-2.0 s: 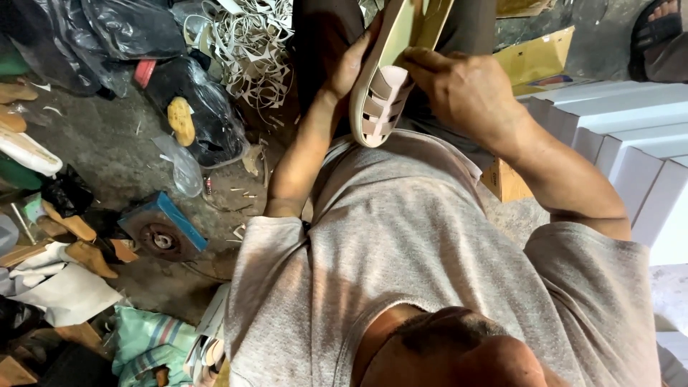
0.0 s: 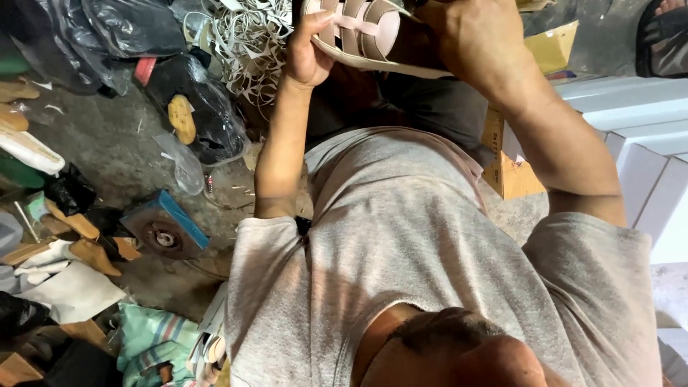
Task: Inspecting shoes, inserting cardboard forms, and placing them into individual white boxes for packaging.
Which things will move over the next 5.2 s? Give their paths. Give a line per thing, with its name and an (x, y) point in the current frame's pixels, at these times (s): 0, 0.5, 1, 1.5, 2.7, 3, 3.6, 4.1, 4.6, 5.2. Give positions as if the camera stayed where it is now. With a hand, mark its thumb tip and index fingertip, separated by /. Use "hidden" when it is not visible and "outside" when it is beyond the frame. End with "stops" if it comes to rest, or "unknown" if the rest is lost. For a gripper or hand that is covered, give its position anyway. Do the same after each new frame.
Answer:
beige and pink strappy shoe: (400, 38) (397, 13) (395, 14) (403, 19) (409, 28) (408, 26) (410, 8) (409, 4) (405, 21) (406, 23)
left hand: (327, 14)/(368, 31) outside (310, 2)/outside (326, 26)/(350, 15) (333, 43)/outside (329, 41)/outside (328, 33)/outside (332, 26)/outside (410, 7)/(406, 20) (404, 26)/(408, 31)

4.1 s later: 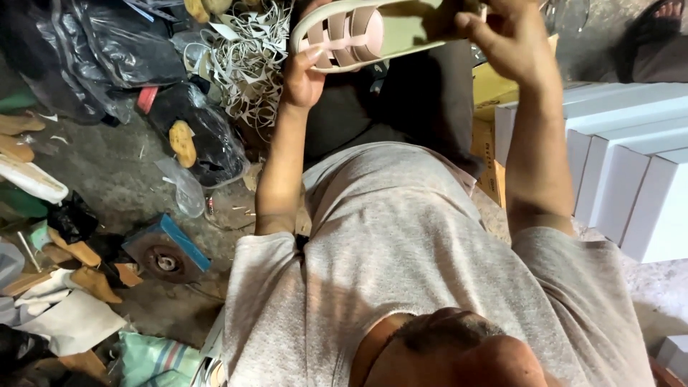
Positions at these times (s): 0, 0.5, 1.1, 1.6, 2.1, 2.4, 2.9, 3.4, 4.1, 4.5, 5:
beige and pink strappy shoe: (389, 30) (387, 45) (389, 47) (387, 48) (387, 48) (385, 45) (385, 45) (387, 44) stops
left hand: (319, 53)/(325, 3) (389, 33)/(387, 44) (388, 50)/(392, 54) (393, 44)/(396, 53) (399, 52)/(402, 62) (397, 45)/(398, 53) (401, 38)/(404, 34) (395, 45)/(395, 55) (401, 49)/(402, 63) (405, 46)/(402, 57) (391, 62)/(388, 66)
right hand: (466, 13)/(465, 10) (451, 34)/(444, 16) (450, 35)/(446, 13) (449, 33)/(454, 30) (451, 33)/(448, 21) (452, 30)/(456, 32) (451, 28)/(458, 35) (453, 26)/(457, 25) (455, 26)/(461, 28) (454, 25)/(463, 26) (460, 17)/(465, 25)

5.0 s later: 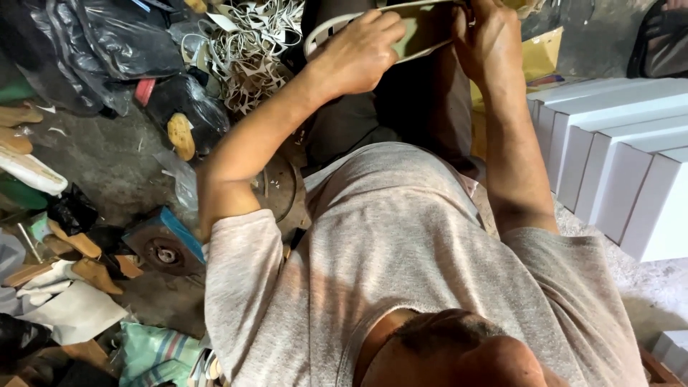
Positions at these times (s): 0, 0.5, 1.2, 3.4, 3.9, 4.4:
beige and pink strappy shoe: (392, 32) (384, 25) (392, 19) (377, 27) (376, 30) (378, 38)
left hand: (392, 53)/(388, 57) (327, 44)/outside (306, 18)/(319, 21) unknown
right hand: (463, 6)/(469, 15) outside/(479, 16) outside/(476, 24) (455, 37)/outside (452, 36)/outside (479, 19)/outside

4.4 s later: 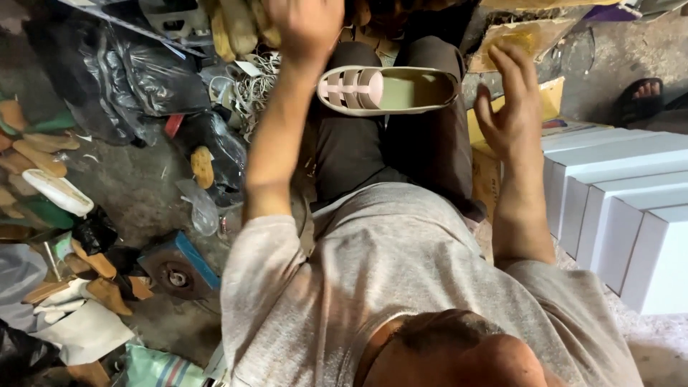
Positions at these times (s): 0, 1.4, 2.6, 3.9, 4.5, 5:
white cardboard shoe form: hidden (377, 117) (373, 174) (395, 99) (392, 96) (390, 95)
right hand: (477, 89)/(486, 50) (385, 136)/(388, 100) (393, 197)/(386, 183) (401, 108)/(404, 89) (411, 105)/(409, 88) (394, 115)/(416, 87)

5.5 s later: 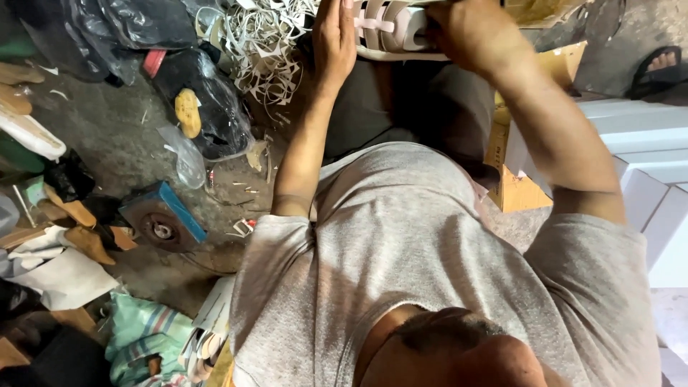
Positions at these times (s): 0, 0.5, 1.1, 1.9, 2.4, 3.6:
beige and pink strappy shoe: (409, 30) (412, 29) (417, 29) (430, 29) (428, 24) (414, 45)
white cardboard shoe form: (413, 28) (418, 29) (418, 28) (434, 27) (435, 23) (418, 47)
left hand: (346, 4)/outside (336, 22)/(340, 5) (416, 33)/outside (423, 37)/outside (432, 31)/outside outside
right hand: (430, 31)/(442, 26) (474, 14)/(472, 0) (442, 66)/(446, 39) (440, 42)/(462, 1) (439, 36)/outside (421, 56)/(416, 46)

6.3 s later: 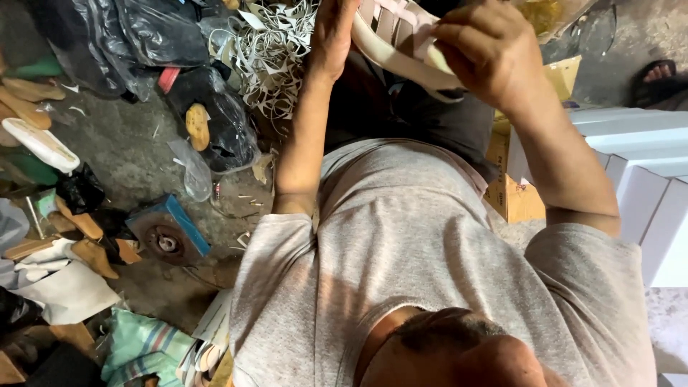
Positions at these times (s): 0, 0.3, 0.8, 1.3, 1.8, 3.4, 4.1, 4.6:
beige and pink strappy shoe: (421, 48) (420, 34) (421, 31) (425, 29) (417, 19) (418, 14) outside outside
white cardboard shoe form: (430, 45) hidden hidden hidden hidden (421, 1) outside outside
left hand: outside (358, 0)/outside (357, 15)/outside (365, 18)/outside (353, 5)/outside outside outside (337, 18)/outside
right hand: (430, 36)/(431, 25) (416, 34)/(433, 20) (438, 15)/(437, 18) (437, 13)/(441, 17) (419, 24)/(429, 9) unknown

